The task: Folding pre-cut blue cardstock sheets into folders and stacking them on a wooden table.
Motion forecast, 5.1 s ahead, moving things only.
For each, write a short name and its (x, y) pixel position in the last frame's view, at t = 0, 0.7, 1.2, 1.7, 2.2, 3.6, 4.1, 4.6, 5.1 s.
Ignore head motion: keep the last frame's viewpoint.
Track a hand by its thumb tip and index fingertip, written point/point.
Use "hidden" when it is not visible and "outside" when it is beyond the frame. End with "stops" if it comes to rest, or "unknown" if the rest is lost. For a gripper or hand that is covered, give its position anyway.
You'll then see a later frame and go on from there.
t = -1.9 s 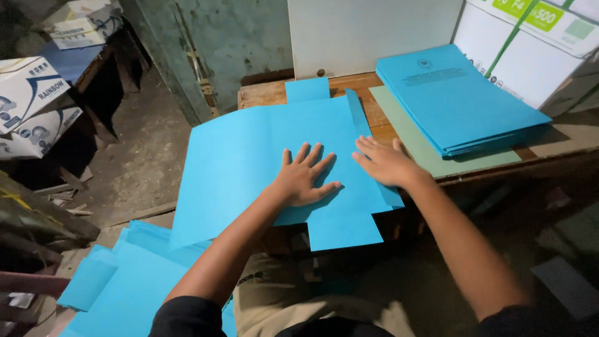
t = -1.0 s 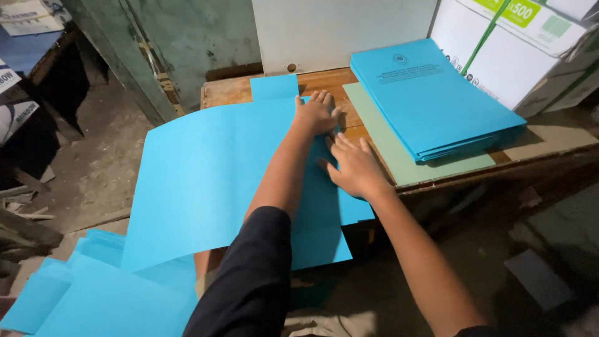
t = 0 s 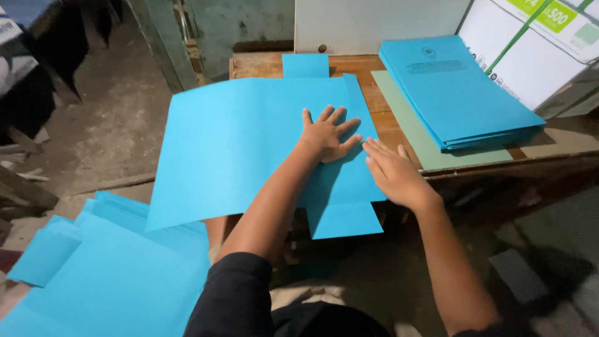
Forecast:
blue cardstock folder: (281, 148) (283, 143) (278, 137) (275, 133) (294, 162) (292, 178) (291, 178) (289, 179) (290, 173)
left hand: (360, 137)/(358, 122) (354, 124)/(350, 108) (345, 114)/(340, 117) (346, 188)/(344, 149) (354, 217)/(354, 183) (329, 131)/(321, 112) (326, 127)/(313, 108) (322, 137)/(323, 114) (343, 153)/(330, 126)
right hand: (370, 156)/(359, 142) (369, 197)/(354, 172) (368, 174)/(374, 162) (350, 177)/(360, 158) (383, 132)/(380, 124) (333, 118)/(336, 102) (328, 119)/(338, 106) (330, 118)/(339, 108) (348, 113)/(352, 105)

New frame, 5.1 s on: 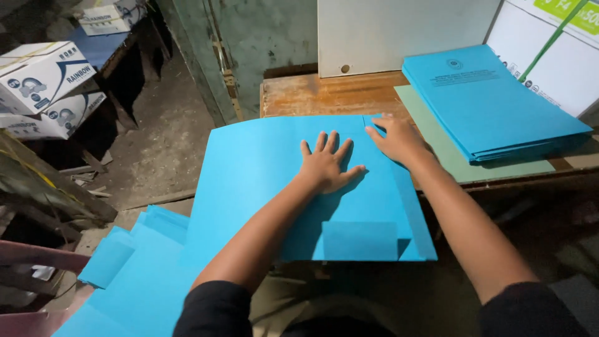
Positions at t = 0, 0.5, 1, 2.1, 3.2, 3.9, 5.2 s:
blue cardstock folder: (314, 187) (316, 166) (315, 164) (360, 158) (355, 156) (360, 155) (360, 158)
left hand: (363, 167)/(351, 141) (356, 150)/(347, 132) (290, 247)/(270, 217) (351, 237)/(356, 217) (345, 235)/(317, 181) (346, 185)/(320, 158) (331, 247)/(324, 175)
right hand: (369, 129)/(373, 121) (383, 141)/(383, 130) (386, 142)/(385, 128) (386, 145)/(390, 129) (276, 121)/(293, 104) (328, 171)/(327, 147) (329, 169)/(326, 147)

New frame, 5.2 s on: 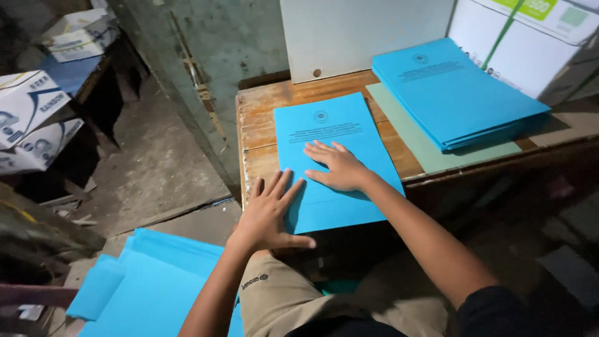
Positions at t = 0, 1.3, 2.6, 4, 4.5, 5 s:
blue cardstock folder: (334, 159) (325, 130) (455, 96) hidden hidden hidden
blue cardstock folder: (150, 304) (150, 304) (150, 304) (150, 304) outside outside
left hand: (314, 249)/(301, 179) (342, 193)/(340, 161) (478, 157)/(474, 131) (211, 241)/(192, 214) (223, 316)/(189, 303) (221, 317)/(182, 304)
right hand: (306, 173)/(302, 152) (406, 103)/(380, 109) (506, 126)/(552, 109) (207, 233)/(196, 212) (211, 296)/(209, 269) (202, 297)/(207, 269)

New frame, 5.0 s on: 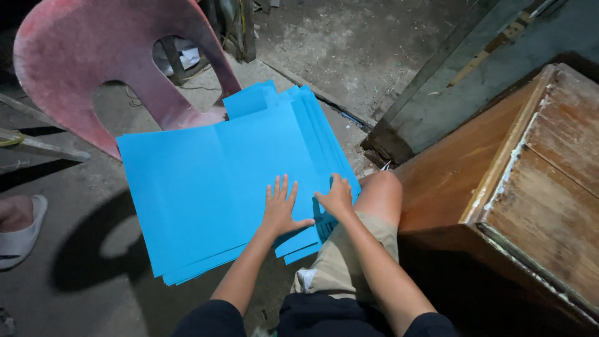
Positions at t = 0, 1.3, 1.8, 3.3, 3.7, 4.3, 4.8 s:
blue cardstock folder: (229, 187) (245, 188) (585, 188) (584, 216) (573, 208) outside outside
left hand: (315, 224)/(297, 183) (326, 214)/(308, 171) (542, 243)/(587, 166) outside outside outside outside
right hand: (316, 195)/(334, 178) (338, 171)/(334, 171) outside outside outside outside outside

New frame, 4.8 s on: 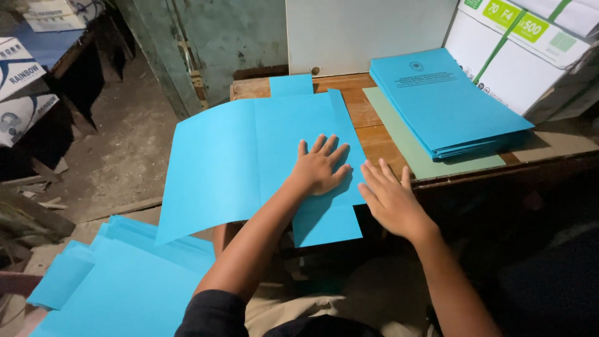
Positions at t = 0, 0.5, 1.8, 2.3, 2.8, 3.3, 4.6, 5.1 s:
blue cardstock folder: (270, 159) (268, 159) (267, 150) (280, 174) (291, 187) (291, 192) (288, 189) (290, 194)
left hand: (348, 166)/(346, 146) (349, 166)/(346, 146) (332, 220)/(321, 181) (320, 236)/(323, 232) (339, 225)/(340, 195) (322, 126)/(291, 89) (332, 143)/(311, 118) (333, 144)/(320, 123)
right hand: (360, 185)/(361, 167) (360, 240)/(363, 187) (343, 179)/(337, 166) (364, 164)/(367, 155) (344, 149)/(354, 131) (345, 149)/(353, 133) (330, 135)/(345, 121) (340, 126)/(350, 102)

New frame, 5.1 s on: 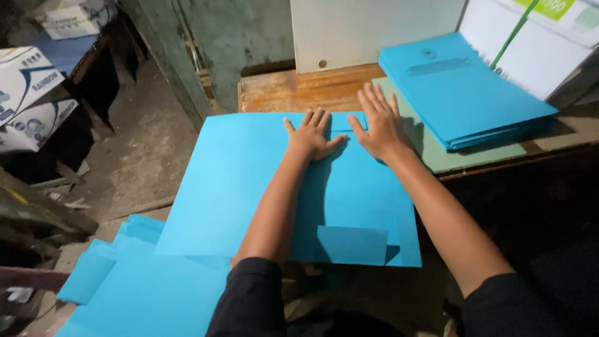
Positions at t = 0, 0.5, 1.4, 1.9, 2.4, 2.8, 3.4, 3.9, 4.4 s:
blue cardstock folder: (299, 187) (296, 161) (286, 153) (278, 151) (315, 131) (327, 136) (340, 137) (342, 134) (346, 136)
left hand: (342, 136)/(328, 114) (321, 106)/(305, 93) (357, 219)/(351, 179) (283, 221)/(256, 198) (318, 215)/(319, 191) (311, 214)/(322, 198) (356, 200)/(359, 193) (301, 142)/(285, 122) (283, 124)/(267, 112)
right hand: (348, 117)/(359, 92) (364, 163)/(368, 143) (346, 158)/(348, 145) (329, 176)/(331, 149) (338, 160)/(335, 141) (381, 129)/(385, 115) (355, 181)/(347, 143) (332, 176)/(341, 143) (293, 169)/(298, 147)

